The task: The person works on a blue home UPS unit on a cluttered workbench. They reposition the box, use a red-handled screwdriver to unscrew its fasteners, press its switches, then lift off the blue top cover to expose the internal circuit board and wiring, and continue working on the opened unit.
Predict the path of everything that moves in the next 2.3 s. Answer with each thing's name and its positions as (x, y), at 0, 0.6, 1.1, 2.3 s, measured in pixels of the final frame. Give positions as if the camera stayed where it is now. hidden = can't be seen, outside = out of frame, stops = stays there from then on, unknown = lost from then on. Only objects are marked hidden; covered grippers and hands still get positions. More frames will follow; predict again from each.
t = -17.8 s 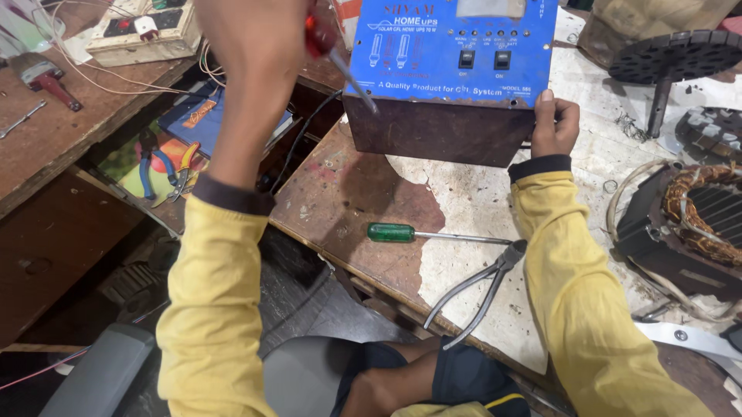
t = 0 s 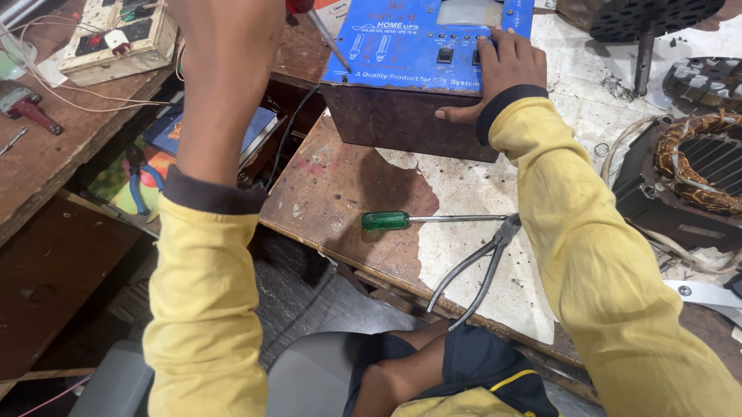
red-handled screwdriver: hidden (361, 158) (364, 174) (364, 174)

